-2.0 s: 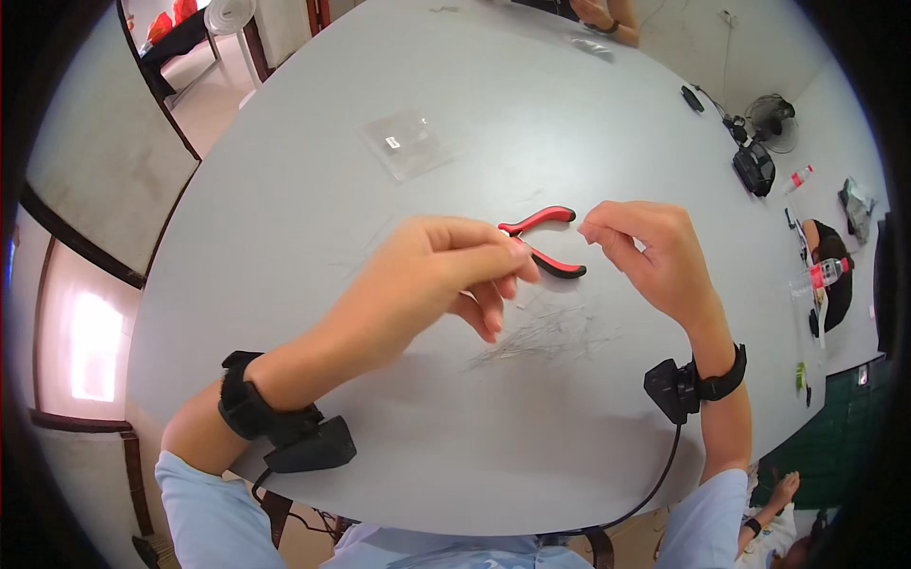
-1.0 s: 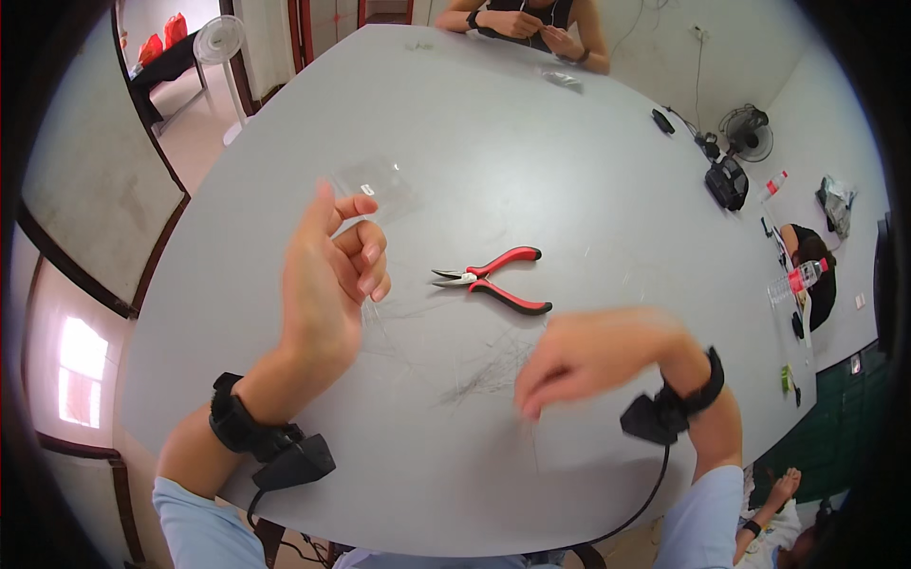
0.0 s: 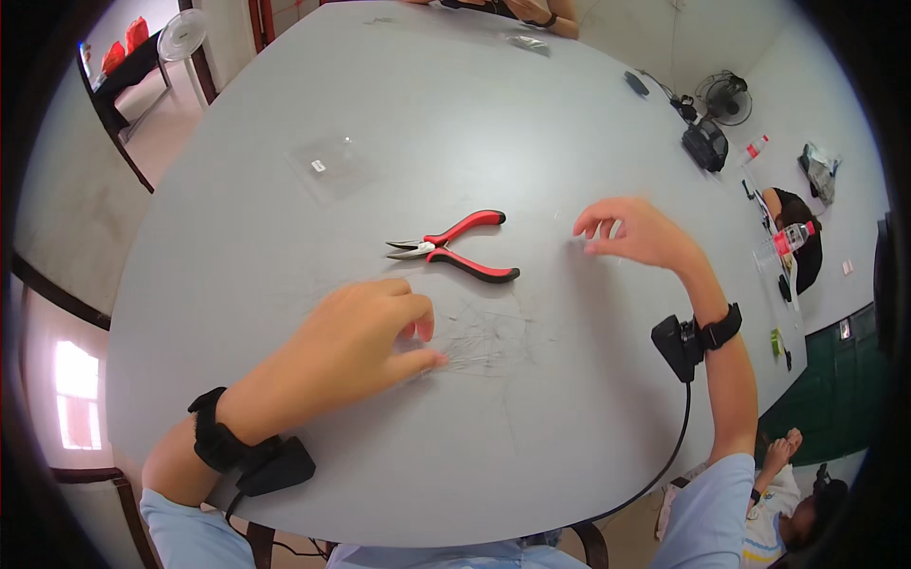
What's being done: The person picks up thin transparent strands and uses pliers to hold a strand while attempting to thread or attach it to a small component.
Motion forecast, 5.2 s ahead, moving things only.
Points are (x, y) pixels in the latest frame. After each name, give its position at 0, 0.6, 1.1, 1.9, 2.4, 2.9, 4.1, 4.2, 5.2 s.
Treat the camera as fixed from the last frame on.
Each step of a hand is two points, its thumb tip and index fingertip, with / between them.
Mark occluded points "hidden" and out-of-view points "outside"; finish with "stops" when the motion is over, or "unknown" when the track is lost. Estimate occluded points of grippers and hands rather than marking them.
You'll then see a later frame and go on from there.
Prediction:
thin transparent strand: hidden hidden hidden (605, 237) (611, 234) (622, 231) (493, 254) (478, 262) (448, 253)
left hand: (436, 357)/(414, 336) (435, 349)/(417, 340) (438, 341)/(420, 338) (440, 345)/(425, 342) (441, 344)/(426, 340) (441, 342)/(426, 343) (436, 265)/(420, 258) (430, 273)/(421, 270) (409, 235)/(430, 246)
right hand: (591, 248)/(585, 235) (587, 257)/(590, 259) (611, 264)/(616, 264) (612, 236)/(616, 233) (617, 234)/(622, 232) (632, 230)/(634, 224) (511, 249)/(502, 246) (504, 259)/(494, 257) (485, 250)/(473, 236)

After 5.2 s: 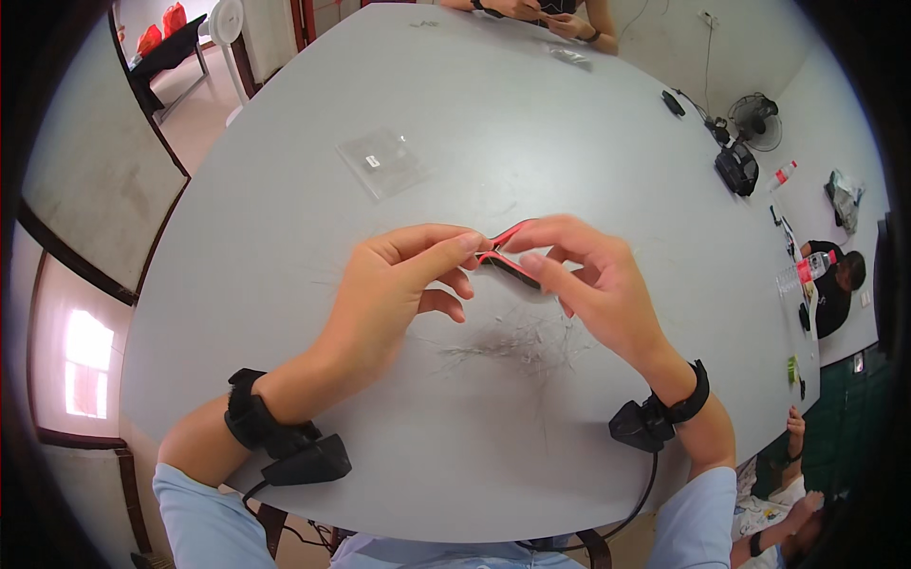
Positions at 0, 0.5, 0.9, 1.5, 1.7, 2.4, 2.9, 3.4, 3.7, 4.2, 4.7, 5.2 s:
thin transparent strand: (498, 255) (491, 273) (481, 272) (489, 246) (490, 230) (518, 215) (538, 279) (535, 252) (505, 259) (542, 258) (545, 218) (529, 271)
left hand: (465, 234)/(482, 247) (486, 251)/(500, 260) (465, 229)/(483, 243) (444, 204)/(460, 214) (419, 188)/(437, 194) (426, 183)/(447, 190) (509, 288)/(512, 303) (470, 244)/(479, 260) (476, 250)/(486, 263) (492, 270)/(494, 290) (451, 225)/(465, 237) (491, 267)/(493, 273)
right hand: (534, 255)/(522, 241) (499, 280)/(486, 292) (499, 296)/(490, 317) (536, 262)/(512, 272) (549, 250)/(533, 264) (579, 230)/(572, 237) (563, 260)/(559, 261) (585, 253)/(590, 257) (588, 262)/(592, 255) (584, 241)/(574, 249) (632, 211)/(623, 208) (567, 279)/(554, 264)

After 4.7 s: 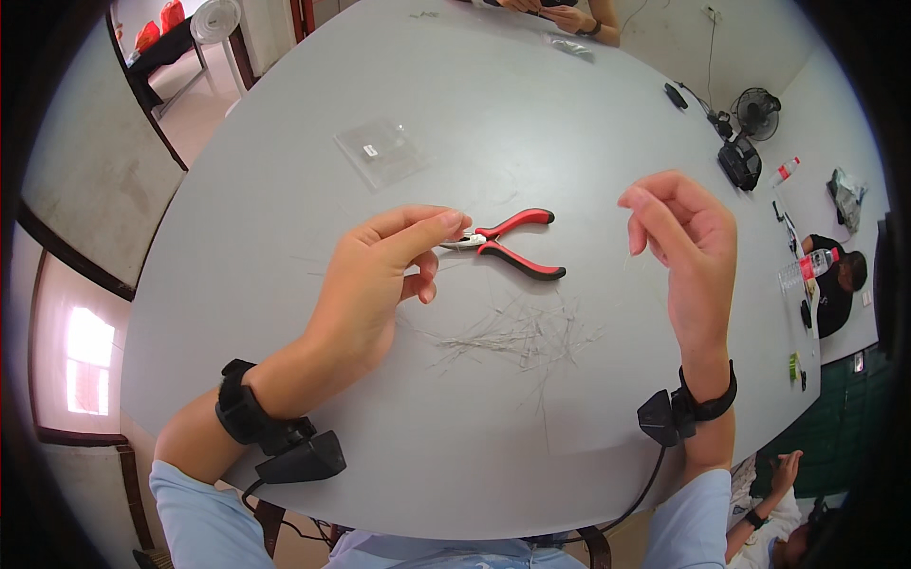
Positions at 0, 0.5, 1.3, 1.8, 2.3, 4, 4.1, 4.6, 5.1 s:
thin transparent strand: (548, 208) (531, 262) (525, 278) (522, 287) (519, 282) (572, 234) (572, 236) (538, 294) (554, 264)
left hand: (451, 214)/(465, 227) (492, 257)/(494, 263) (506, 266)/(517, 265) (506, 276)/(519, 277) (506, 294)/(513, 290) (504, 268)/(516, 238) (498, 259)/(512, 223) (534, 325)/(544, 272) (520, 274)/(535, 287)
right hand: (637, 201)/(629, 198) (571, 270)/(557, 255) (537, 290)/(544, 303) (527, 291)/(523, 305) (533, 275)/(527, 270) (594, 215)/(589, 225) (591, 220)/(588, 231) (550, 283)/(544, 278) (584, 236)/(580, 249)

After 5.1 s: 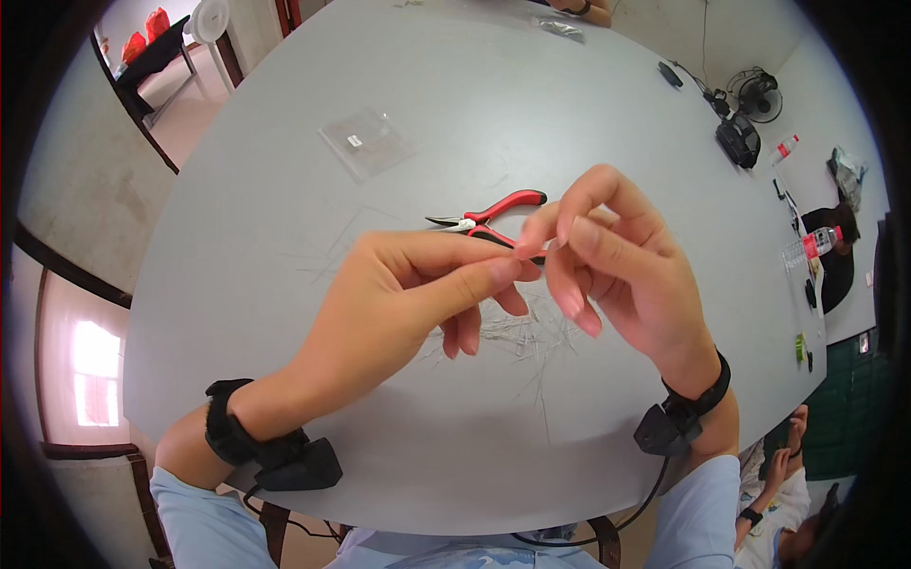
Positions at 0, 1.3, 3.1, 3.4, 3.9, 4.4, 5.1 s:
thin transparent strand: (544, 249) (567, 197) (501, 310) (501, 299) (526, 289) (526, 280) (523, 278)
left hand: (507, 262)/(526, 275) (438, 270)/(445, 292) (473, 314)/(477, 317) (468, 288)/(469, 293) (421, 309)/(434, 304) (398, 273)/(400, 269) (474, 303)/(471, 293)
right hand: (575, 217)/(571, 232) (592, 199)/(595, 200) (526, 314)/(516, 313) (529, 301)/(519, 301) (544, 287)/(539, 289) (546, 282)/(539, 287) (543, 278)/(537, 282)

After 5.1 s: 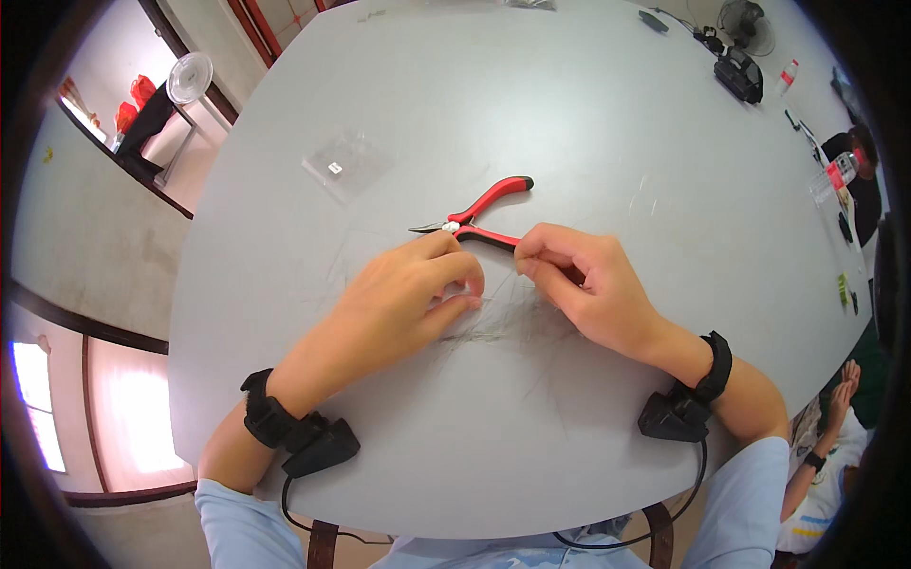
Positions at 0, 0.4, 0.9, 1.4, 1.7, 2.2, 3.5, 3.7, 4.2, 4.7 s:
thin transparent strand: (517, 267) (515, 265) (508, 280) (503, 290) (509, 297) (518, 289) (499, 297) (504, 305) (509, 302) (518, 295)
thin metal needle: hidden (482, 288) (486, 278) (497, 271) (503, 285) (506, 288) (493, 294) (497, 297) (504, 299) (512, 296)
left hand: (470, 301)/(465, 292) (464, 294)/(461, 284) (462, 284)/(471, 274) (484, 273)/(490, 260) (490, 283)/(504, 282) (486, 283)/(496, 294) (465, 301)/(479, 291) (475, 306)/(489, 296) (478, 308)/(491, 295) (493, 296)/(505, 296)
right hand: (538, 263)/(532, 269) (536, 267)/(530, 273) (524, 283)/(524, 287) (517, 289)/(521, 299) (516, 296)/(516, 310) (537, 287)/(537, 294) (517, 288)/(499, 309) (518, 299)/(504, 319) (523, 300)/(520, 313) (538, 298)/(533, 307)

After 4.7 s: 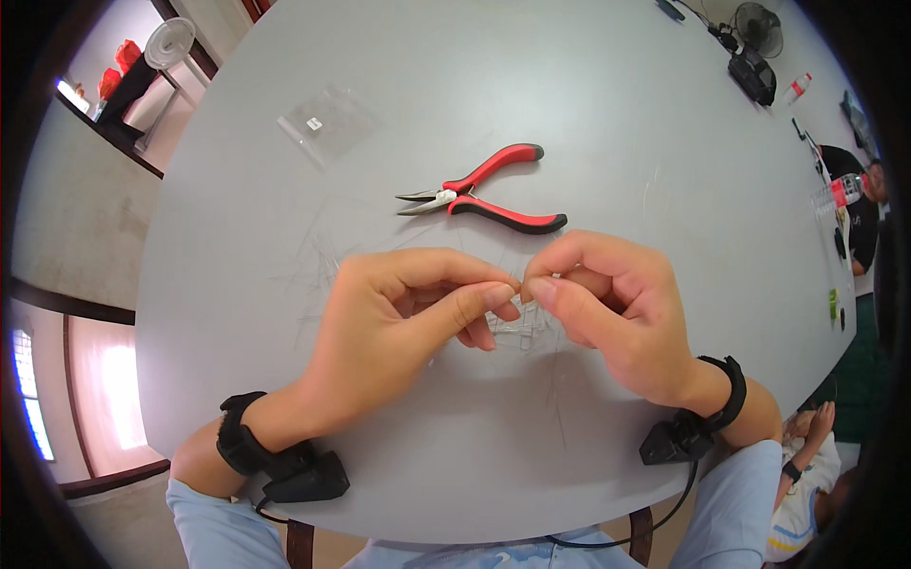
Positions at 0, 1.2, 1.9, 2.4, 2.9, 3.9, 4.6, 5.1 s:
red and black pliers: (458, 195) (458, 195) (458, 195) (458, 195) (458, 195) (458, 198) (547, 179) (543, 219)
thin transparent strand: (524, 287) (525, 297) (517, 302) (516, 321) (523, 302) (494, 266) (462, 223) (480, 254)
thin metal needle: (517, 287) (519, 297) (515, 302) (511, 318) (520, 278) (484, 243) (440, 186) (466, 219)
left hand: (495, 287)/(508, 286) (498, 313)/(505, 307) (495, 314)/(498, 314) (486, 329)/(485, 338) (492, 319)/(527, 285) (467, 274)/(479, 278) (435, 218)/(459, 236) (459, 252)/(472, 266)
right hand: (547, 292)/(540, 302) (550, 298)/(546, 305) (547, 300)/(537, 305) (536, 328)/(531, 340) (545, 303)/(541, 323) (504, 205)/(513, 182) (549, 204)/(588, 193) (540, 246)/(599, 231)

